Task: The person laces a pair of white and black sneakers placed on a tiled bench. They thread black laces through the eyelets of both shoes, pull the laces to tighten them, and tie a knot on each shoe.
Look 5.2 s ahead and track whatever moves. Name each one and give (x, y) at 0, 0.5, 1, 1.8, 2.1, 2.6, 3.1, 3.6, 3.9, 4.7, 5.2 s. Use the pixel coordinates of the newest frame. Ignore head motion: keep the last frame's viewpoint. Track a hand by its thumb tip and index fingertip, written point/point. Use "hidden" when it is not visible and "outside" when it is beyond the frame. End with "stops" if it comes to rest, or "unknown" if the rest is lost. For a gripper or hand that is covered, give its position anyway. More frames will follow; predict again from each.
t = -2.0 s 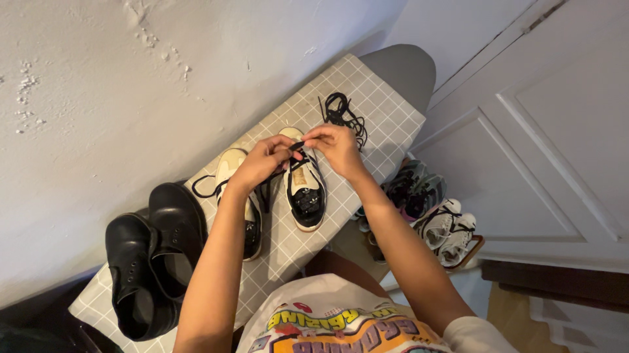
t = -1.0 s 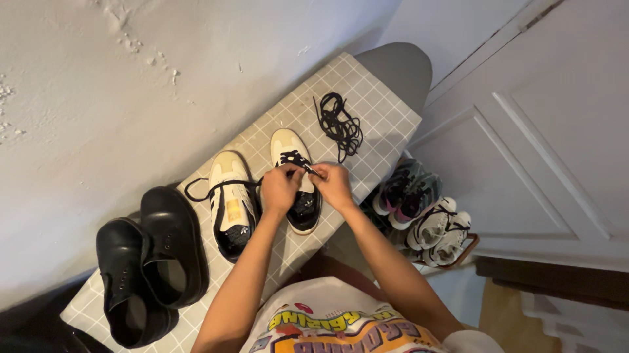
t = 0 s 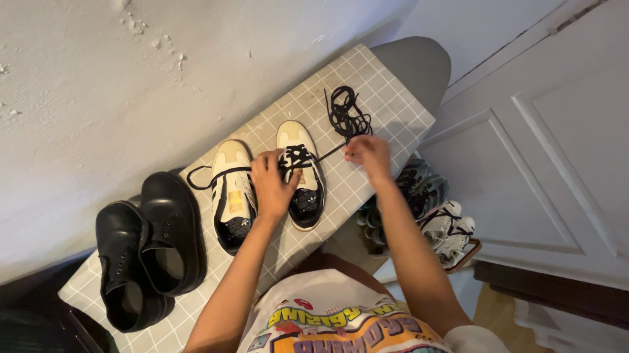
white sneaker with black stripes: (301, 176) (296, 181) (296, 182) (293, 186) (291, 187) (292, 187) (292, 187) (291, 187) (291, 187) (296, 183) (297, 183)
left hand: (299, 173)/(282, 150) (294, 177)/(271, 156) (290, 179)/(276, 165) (300, 176)/(298, 172) (297, 180)/(296, 176) (295, 185)/(299, 178) (282, 184)/(275, 170) (290, 176)/(287, 170) (287, 181)/(282, 173) (279, 183)/(276, 180) (276, 184)/(276, 178)
right hand: (356, 142)/(352, 143) (495, 118)/(485, 116) (307, 168)/(311, 163) (311, 170)/(314, 165) (305, 174)/(308, 168) (312, 175)/(312, 169) (308, 173)/(312, 172) (305, 174)/(309, 174) (312, 172)/(314, 167) (300, 169)/(300, 162) (289, 183)/(290, 178)

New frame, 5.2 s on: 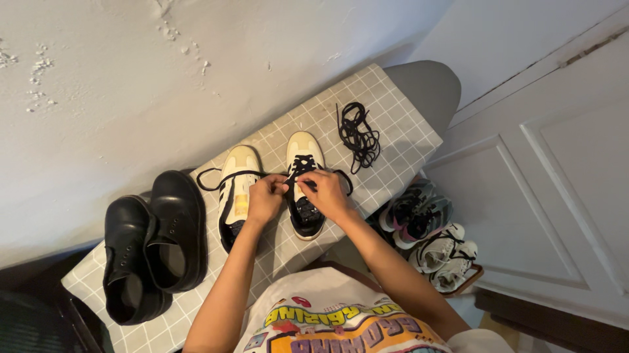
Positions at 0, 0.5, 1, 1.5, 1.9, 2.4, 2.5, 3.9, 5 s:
left hand: (285, 185)/(285, 179) (286, 182)/(291, 182) (272, 178)/(272, 176) (249, 167)/(243, 166) (175, 168)/(170, 161) (282, 178)/(286, 167) (290, 177)/(291, 170) (291, 180)/(295, 173) (294, 174)/(289, 180)
right hand: (299, 184)/(300, 179) (298, 182)/(298, 179) (330, 166)/(333, 159) (315, 182)/(321, 168) (321, 176)/(330, 164) (320, 177)/(324, 166) (319, 176)/(324, 166) (307, 178)/(307, 168) (308, 176)/(311, 165)

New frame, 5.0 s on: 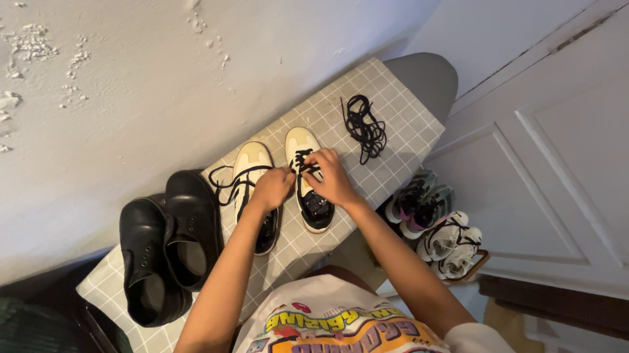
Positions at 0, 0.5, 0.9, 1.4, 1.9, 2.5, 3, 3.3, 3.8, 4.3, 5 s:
white sneaker with black stripes: (310, 179) (312, 181) (310, 181) (312, 186) (309, 177) (301, 182) (297, 178) (296, 177) (300, 179) (304, 178) (308, 177)
left hand: (292, 173)/(288, 180) (287, 168)/(283, 159) (292, 173)/(281, 177) (311, 135)/(314, 152) (291, 118)/(299, 109) (232, 125)/(233, 119) (306, 172)/(302, 169) (307, 168)/(301, 164) (307, 172)/(304, 160) (311, 173)/(309, 155) (314, 171)/(312, 153)
right hand: (305, 175)/(308, 164) (325, 176)/(323, 166) (322, 178)/(327, 164) (301, 168)/(307, 156) (316, 176)/(323, 157) (314, 181)/(312, 166) (311, 174)/(311, 170) (312, 173)/(311, 169) (316, 169)/(315, 168) (323, 167)/(322, 166) (323, 170)/(321, 169)

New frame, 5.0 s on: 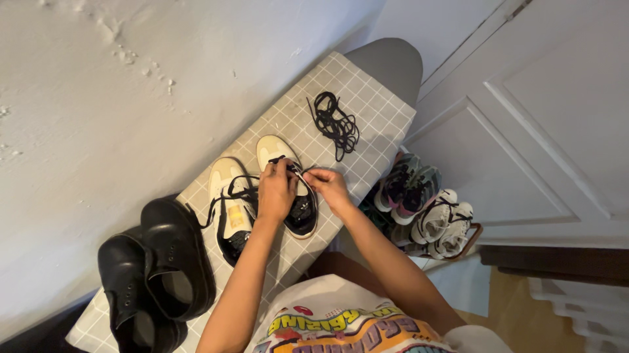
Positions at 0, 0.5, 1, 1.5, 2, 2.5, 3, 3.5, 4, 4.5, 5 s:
white sneaker with black stripes: (290, 186) (285, 190) (291, 196) stops
black shoelace: (284, 166) (281, 170) (287, 178) (287, 174) (285, 175) (283, 175) (282, 175) (282, 181) stops
left hand: (296, 179)/(292, 162) (285, 189)/(259, 174) (285, 196)/(275, 187) (293, 190)/(289, 183) (291, 191)/(289, 186) (290, 197)/(290, 193) (293, 196)/(292, 193) (277, 206)/(267, 202) (273, 203)/(270, 197) (273, 204)/(269, 202) (273, 200)/(271, 196)
right hand: (307, 176)/(305, 175) (397, 126)/(397, 129) (406, 118)/(408, 120) (307, 178)/(315, 181) (299, 186)/(300, 179) (300, 176)/(302, 177) (298, 180)/(305, 187) (308, 165)/(304, 166) (284, 200)/(284, 195) stops

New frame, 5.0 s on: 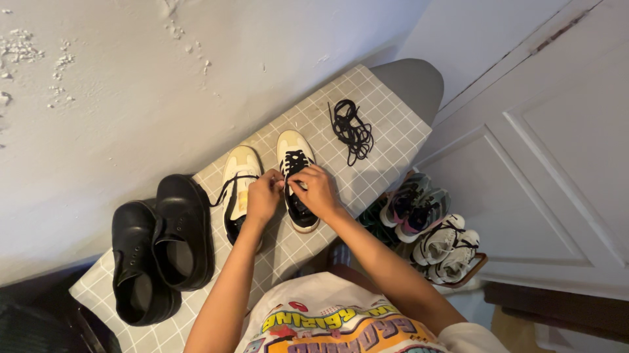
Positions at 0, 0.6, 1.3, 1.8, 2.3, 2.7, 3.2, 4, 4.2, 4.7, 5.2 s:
white sneaker with black stripes: (299, 182) (299, 178) (299, 175) (296, 180) (304, 162) (306, 164) (307, 169) (303, 179) stops
left hand: (282, 182)/(280, 178) (230, 168)/(226, 171) (217, 198)/(186, 183) (289, 168)/(279, 172) (288, 179)/(278, 185) (260, 139)/(261, 159) (164, 96)/(175, 121) (305, 179)/(304, 176) (307, 179)/(306, 175) (314, 176)/(310, 174) (313, 175)/(310, 173)
right hand: (290, 183)/(292, 180) (311, 179)/(317, 163) (311, 176)/(309, 163) (310, 183)/(318, 179) (320, 179)/(326, 170) (323, 179)/(328, 173) (322, 183)/(328, 176) (316, 181)/(324, 179) (313, 180)/(322, 175) (319, 177)/(324, 173) (320, 172)/(320, 170)

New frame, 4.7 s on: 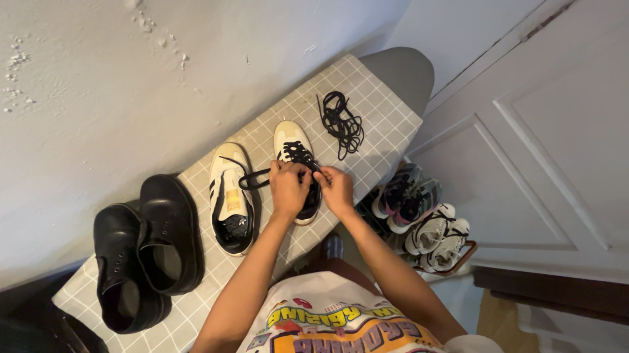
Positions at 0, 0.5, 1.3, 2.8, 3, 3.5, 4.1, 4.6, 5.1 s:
white sneaker with black stripes: (298, 174) (297, 173) (295, 172) (298, 168) (298, 167) (296, 171) (296, 150) (304, 141) (320, 136)
black shoelace: (297, 157) (297, 157) (295, 158) (297, 157) (298, 155) (296, 159) (302, 137) stops
tangled bundle of black laces: (341, 124) (341, 124) (341, 124) (341, 124) (341, 124) (341, 124) (341, 124) (342, 109) (364, 119)
left hand: (310, 173)/(306, 171) (309, 172)/(306, 169) (292, 175)/(272, 155) (306, 202)/(304, 198) (283, 184)/(282, 181) (288, 179)/(283, 167) (289, 171)/(279, 159) (294, 156)/(284, 143) (301, 147)/(292, 130)
right hand: (314, 173)/(320, 170) (316, 168)/(316, 167) (423, 138)/(424, 137) (303, 173)/(305, 172) (305, 193)/(307, 189) (313, 162)/(313, 159) (344, 134)/(346, 132) (334, 132)/(342, 123) (345, 111)/(350, 99)

